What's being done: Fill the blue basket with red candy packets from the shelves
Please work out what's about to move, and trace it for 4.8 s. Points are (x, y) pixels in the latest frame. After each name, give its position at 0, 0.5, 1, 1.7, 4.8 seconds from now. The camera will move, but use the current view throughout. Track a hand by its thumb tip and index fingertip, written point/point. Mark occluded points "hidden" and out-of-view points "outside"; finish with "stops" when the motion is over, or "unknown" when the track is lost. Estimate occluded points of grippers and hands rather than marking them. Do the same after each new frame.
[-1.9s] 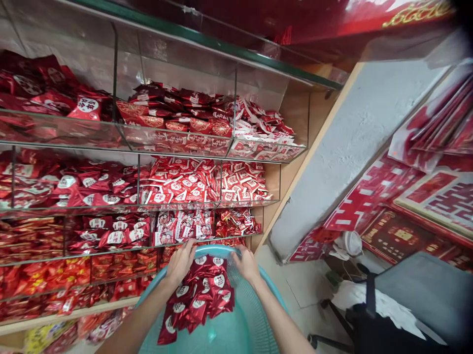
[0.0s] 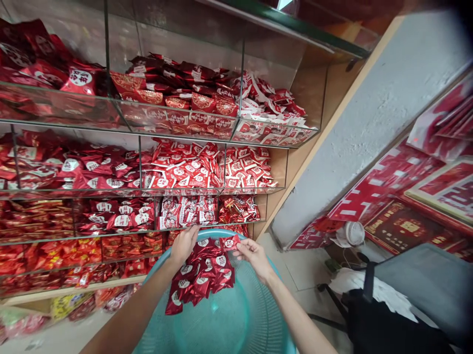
blue plastic basket: (218, 303) (210, 297) (168, 274) (108, 277) outside
red candy packet with white label: (231, 243) (219, 247) (89, 215) outside hidden
left hand: (198, 231)/(202, 226) (191, 240)/(196, 237) (121, 264)/(133, 261) (31, 291)/(51, 287) outside
right hand: (238, 245)/(237, 247) (229, 246)/(228, 246) (100, 206)/(118, 206) outside outside/(5, 244)

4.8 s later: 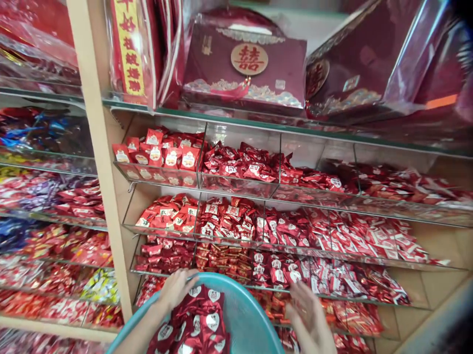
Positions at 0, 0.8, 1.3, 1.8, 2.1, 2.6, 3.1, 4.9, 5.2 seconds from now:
blue plastic basket: (203, 325) (204, 325) (205, 324) (204, 332) outside outside outside (204, 349) (205, 333)
red candy packet with white label: hidden (229, 168) (231, 166) (228, 164) (221, 222) (211, 345) outside outside outside
left hand: (197, 277)/(199, 273) (192, 277)/(193, 275) (193, 277)/(194, 274) (192, 275)/(193, 272) (191, 274)/(191, 271) (195, 282)/(195, 278) (201, 285)/(200, 280) (195, 275)/(196, 270) (194, 276)/(195, 272)
right hand: (289, 304)/(295, 278) (225, 178)/(216, 159) (225, 170)/(217, 154) (225, 165)/(216, 144) (220, 218)/(221, 197) (205, 332)/(205, 329) outside unknown

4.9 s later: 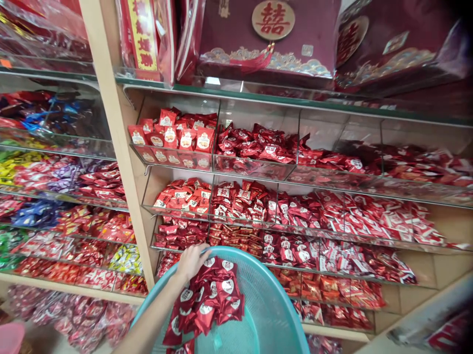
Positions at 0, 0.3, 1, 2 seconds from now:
blue plastic basket: (222, 310) (222, 297) (222, 300) outside
red candy packet with white label: (273, 152) (273, 152) (268, 149) outside

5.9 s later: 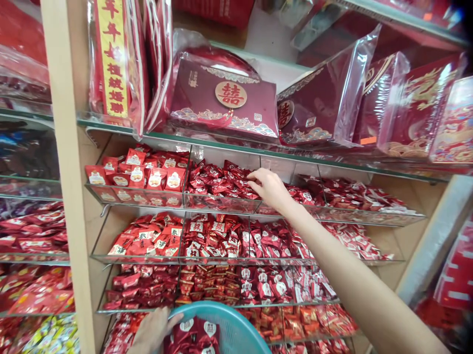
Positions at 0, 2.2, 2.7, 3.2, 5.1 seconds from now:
blue plastic basket: (211, 334) outside outside outside (205, 347)
red candy packet with white label: (251, 184) outside outside outside hidden
right hand: (249, 181)/(247, 179) outside unknown

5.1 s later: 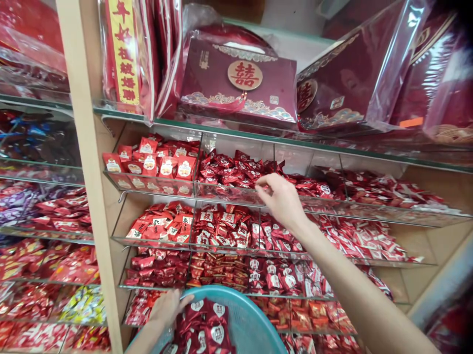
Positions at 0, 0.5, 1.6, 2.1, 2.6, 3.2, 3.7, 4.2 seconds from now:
blue plastic basket: (214, 326) (215, 324) (216, 343) outside (214, 344) (215, 330) (215, 328) (217, 340)
red candy packet with white label: hidden (261, 180) (259, 198) outside hidden hidden hidden hidden
red candy packet with white label: hidden hidden hidden hidden hidden (261, 180) (262, 174) (263, 170)
right hand: (258, 189)/(255, 187) (260, 175)/(258, 179) (274, 199)/(269, 199) outside (243, 345)/(246, 347) (261, 181)/(262, 181) (269, 167)/(267, 172) (278, 163)/(274, 168)

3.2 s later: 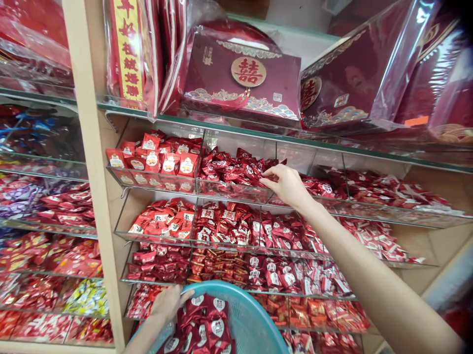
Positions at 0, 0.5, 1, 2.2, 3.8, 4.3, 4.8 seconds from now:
blue plastic basket: (214, 325) (214, 323) (216, 334) (216, 346) (218, 313) (218, 343) outside
red candy packet with white label: (262, 178) (263, 172) (264, 167) outside stops
red candy packet with white label: hidden hidden hidden hidden (267, 174) (244, 240) outside
right hand: (262, 179)/(263, 179) (270, 164)/(268, 169) (279, 161)/(275, 166) (249, 352)/outside (274, 167)/(272, 170) (248, 233)/(246, 238) (248, 350)/(251, 351)

